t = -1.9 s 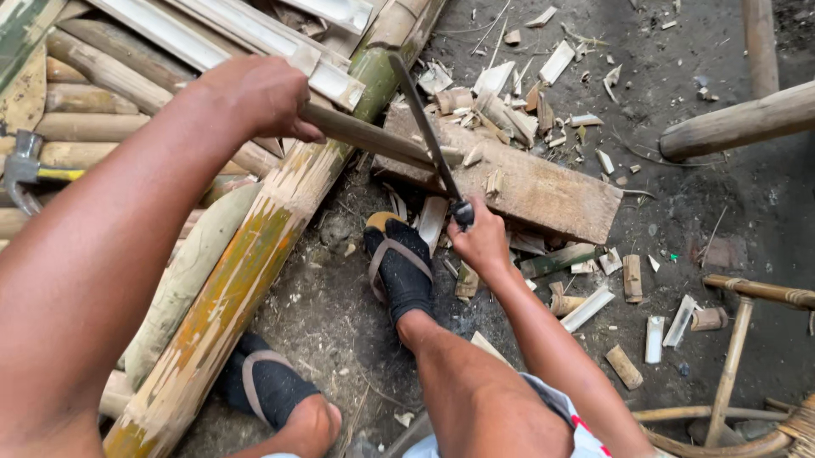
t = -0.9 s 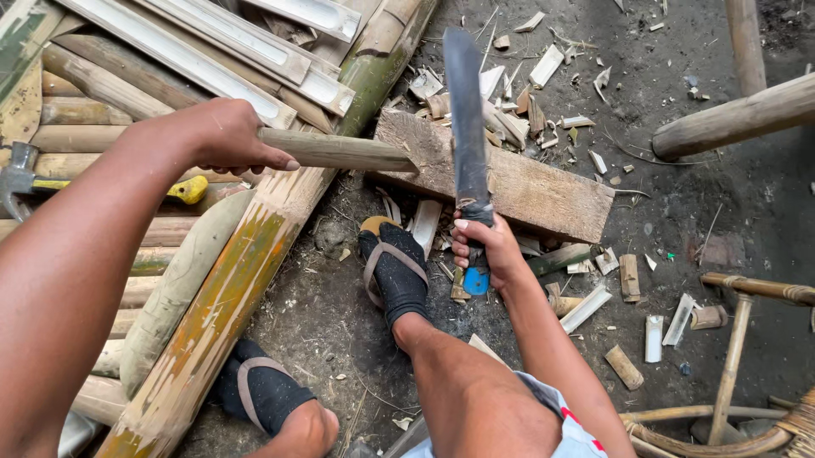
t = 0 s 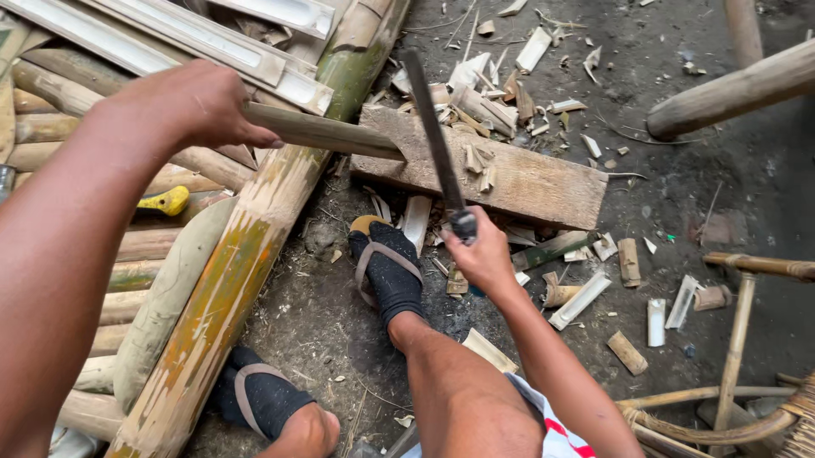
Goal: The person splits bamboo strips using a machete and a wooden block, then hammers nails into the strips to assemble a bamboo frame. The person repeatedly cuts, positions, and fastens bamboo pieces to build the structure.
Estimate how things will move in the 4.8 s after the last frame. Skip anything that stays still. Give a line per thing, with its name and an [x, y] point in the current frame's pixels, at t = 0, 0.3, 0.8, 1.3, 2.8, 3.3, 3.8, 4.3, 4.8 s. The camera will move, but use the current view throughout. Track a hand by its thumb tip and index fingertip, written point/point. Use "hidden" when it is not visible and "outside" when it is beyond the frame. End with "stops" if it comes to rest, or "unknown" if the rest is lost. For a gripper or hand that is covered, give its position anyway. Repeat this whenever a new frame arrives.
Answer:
machete with blue-tipped handle: [442, 163] [439, 128] [416, 150] [400, 170] [200, 135] stops
tapered bamboo strip: [303, 130] [306, 121] [310, 122] [303, 185] [88, 269] [9, 343] [2, 351] [5, 351] [11, 349]
left hand: [281, 149]/[230, 132] [279, 146]/[237, 124] [282, 147]/[237, 132] [294, 211]/[246, 210] [47, 292]/[47, 264] [8, 335]/outside [24, 328]/outside [25, 328]/outside [36, 318]/outside
right hand: [445, 233]/[459, 223] [446, 218]/[460, 203] [430, 224]/[441, 213] [406, 211]/[408, 216] [161, 261]/[144, 233] [72, 359]/[91, 341] [91, 391]/[64, 352] [97, 394]/[50, 355] [97, 410]/[58, 380]

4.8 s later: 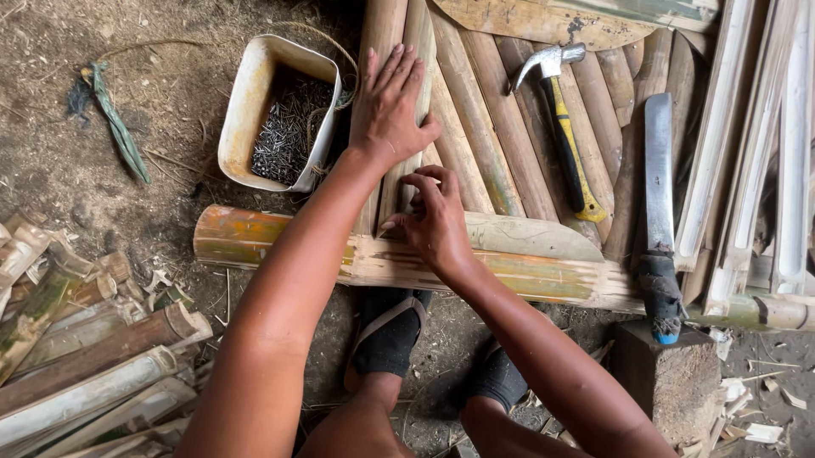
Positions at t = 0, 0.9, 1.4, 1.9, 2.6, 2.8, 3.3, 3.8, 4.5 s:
machete with blue-tipped handle: [660, 218] [660, 218] [660, 218] [660, 214] [661, 210] [688, 211] [540, 129] [595, 129] [747, 383]
tapered bamboo strip: [410, 117] [408, 119] [411, 114] [409, 110] [407, 105] [408, 102] [410, 103] [413, 101] [666, 254]
left hand: [427, 113]/[413, 58] [429, 116]/[418, 64] [408, 147]/[401, 53] [409, 184]/[377, 152] [417, 179]/[380, 162] [414, 181]/[390, 135] [417, 184]/[387, 114] [414, 184]/[388, 121] [582, 311]/[583, 284]
right hand: [383, 221]/[405, 180] [384, 220]/[412, 199] [387, 223]/[416, 201] [399, 211]/[416, 197] [632, 278]/[677, 250] [668, 256]/[692, 237] [567, 142]/[590, 147] [637, 139]/[650, 139] [688, 448]/[705, 433]

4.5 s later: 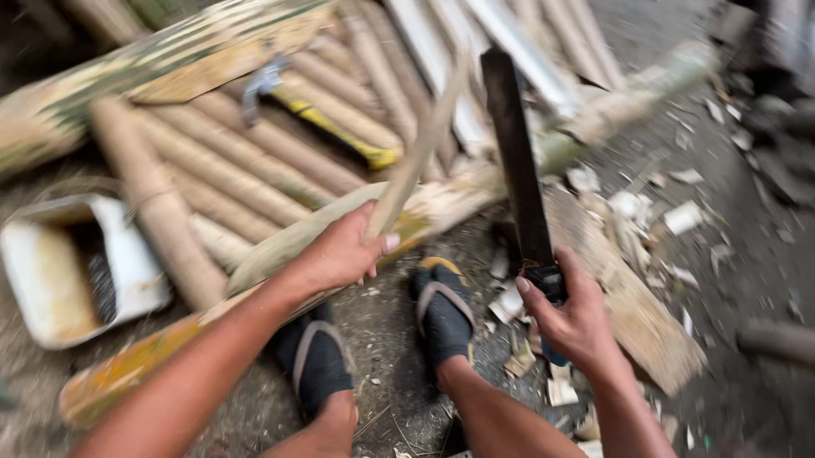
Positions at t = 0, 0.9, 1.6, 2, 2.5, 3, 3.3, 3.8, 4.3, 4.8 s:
machete with blue-tipped handle: [527, 204] [651, 229] [639, 264] [689, 272] [726, 286] [756, 263] [718, 280] [774, 270] [709, 265] [715, 260]
tapered bamboo strip: [418, 155] [548, 249] [572, 217] [680, 271] [717, 303] [724, 300] [731, 307] [724, 300] [714, 289] [711, 283]
left hand: [392, 241]/[391, 219] [486, 237]/[481, 238] [556, 198]/[553, 190] [666, 249]/[673, 240] [718, 295]/[730, 287] [715, 283]/[733, 280] [727, 283]/[745, 280] [720, 275]/[733, 269] [713, 266]/[728, 267] [706, 264]/[720, 258]
right hand: [524, 283]/[536, 261] [594, 315]/[613, 308] [584, 307]/[595, 301] [619, 338]/[639, 325] [649, 343]/[661, 331] [669, 358]/[682, 343] [653, 337]/[670, 324] [682, 349]/[695, 346] [650, 334]/[664, 314] [644, 332]/[659, 319]

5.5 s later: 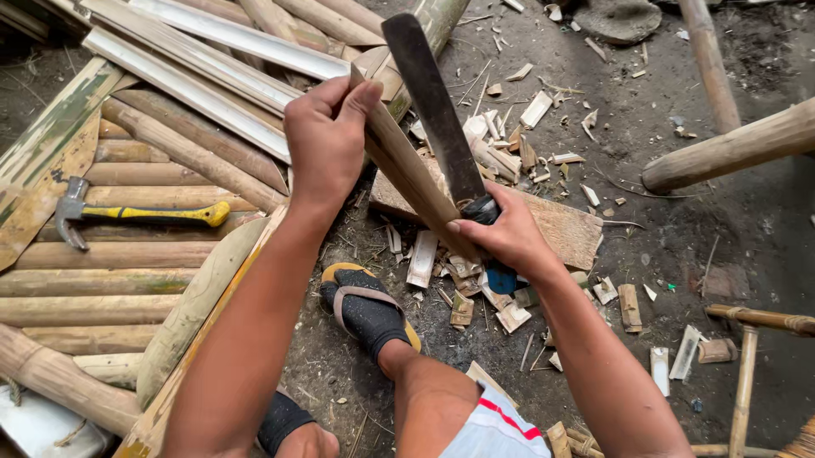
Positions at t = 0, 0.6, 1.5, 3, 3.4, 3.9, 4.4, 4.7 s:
machete with blue-tipped handle: [455, 155] [473, 202] [446, 182] [498, 208] [506, 196] [460, 198] [472, 196] [470, 198]
tapered bamboo strip: [410, 172] [440, 205] [438, 213] [453, 246] stops
left hand: [376, 81]/[376, 88] [478, 288]/[487, 274] [463, 255]/[434, 231] [458, 306]/[452, 285] [461, 310]/[454, 286] [462, 306]/[454, 286] [462, 303]/[453, 286] [466, 307]/[456, 292]
right hand: [452, 227]/[464, 193] [465, 223]/[467, 216] [460, 268]/[469, 240] [472, 297]/[490, 279] [463, 295]/[487, 265] [450, 278]/[470, 257] stops

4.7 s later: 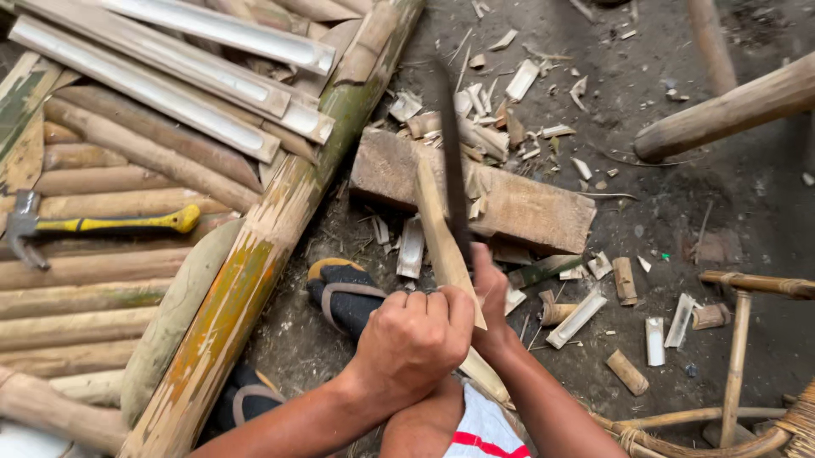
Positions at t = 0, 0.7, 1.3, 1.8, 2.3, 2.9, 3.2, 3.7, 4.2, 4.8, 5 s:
machete with blue-tipped handle: [455, 184] [406, 190] [392, 182] [392, 178] [144, 155] [123, 177] stops
tapered bamboo strip: [444, 246] [368, 220] [341, 211] [267, 204] outside [37, 325] [5, 347] [7, 366] [6, 364] [22, 363] outside
left hand: [455, 311]/[444, 295] [344, 245]/[343, 227] [302, 232]/[308, 217] [217, 220]/[224, 210] outside [125, 380]/[118, 369] outside [110, 387]/[57, 391] [121, 384]/[82, 383] [110, 408]/[84, 396] [65, 437]/[42, 429]
right hand: [443, 273]/[460, 248] [414, 218]/[414, 225] [398, 205]/[400, 212] [386, 205]/[389, 210] [188, 188]/[163, 171] [64, 297]/[26, 322] [29, 357]/[56, 326] [1, 369]/[0, 328] outside [4, 370]/outside outside

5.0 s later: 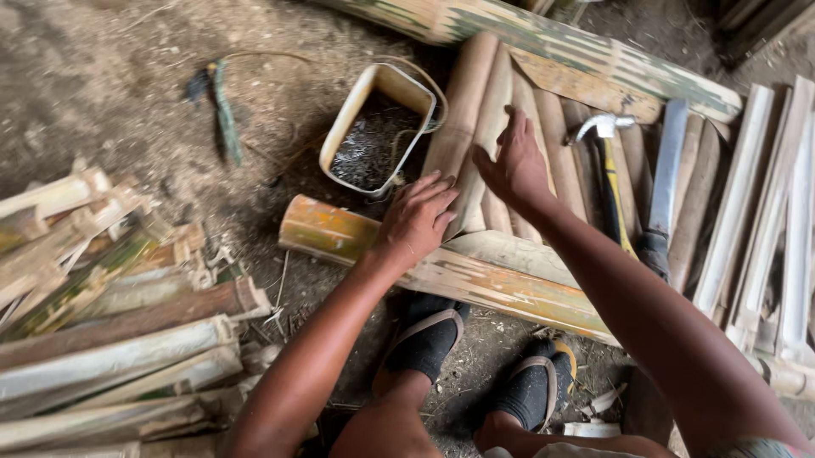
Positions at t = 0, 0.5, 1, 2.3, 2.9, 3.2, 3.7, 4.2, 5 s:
tapered bamboo strip: [484, 137] [476, 160] [476, 160] [479, 135] [479, 139] [479, 139] [493, 131] [483, 131] [482, 132]
claw hammer with yellow and black handle: [613, 186] [613, 186] [613, 186] [575, 132] [586, 141] [564, 145] [546, 136] [587, 115] [529, 123]
left hand: [448, 211]/[452, 191] [298, 295]/[305, 302] [322, 317]/[320, 317] [497, 90]/[500, 86] [494, 96]/[495, 88] [499, 97]/[494, 81] [506, 144]/[501, 125] [505, 136]/[500, 119] [502, 141]/[498, 132]
right hand: [469, 148]/[501, 109] [362, 335]/[360, 329] [382, 304]/[375, 292] [573, 163]/[555, 174] [566, 161]/[551, 179] [563, 171]/[547, 196] [549, 150]/[543, 170] [582, 161]/[564, 177] [537, 149]/[539, 166]

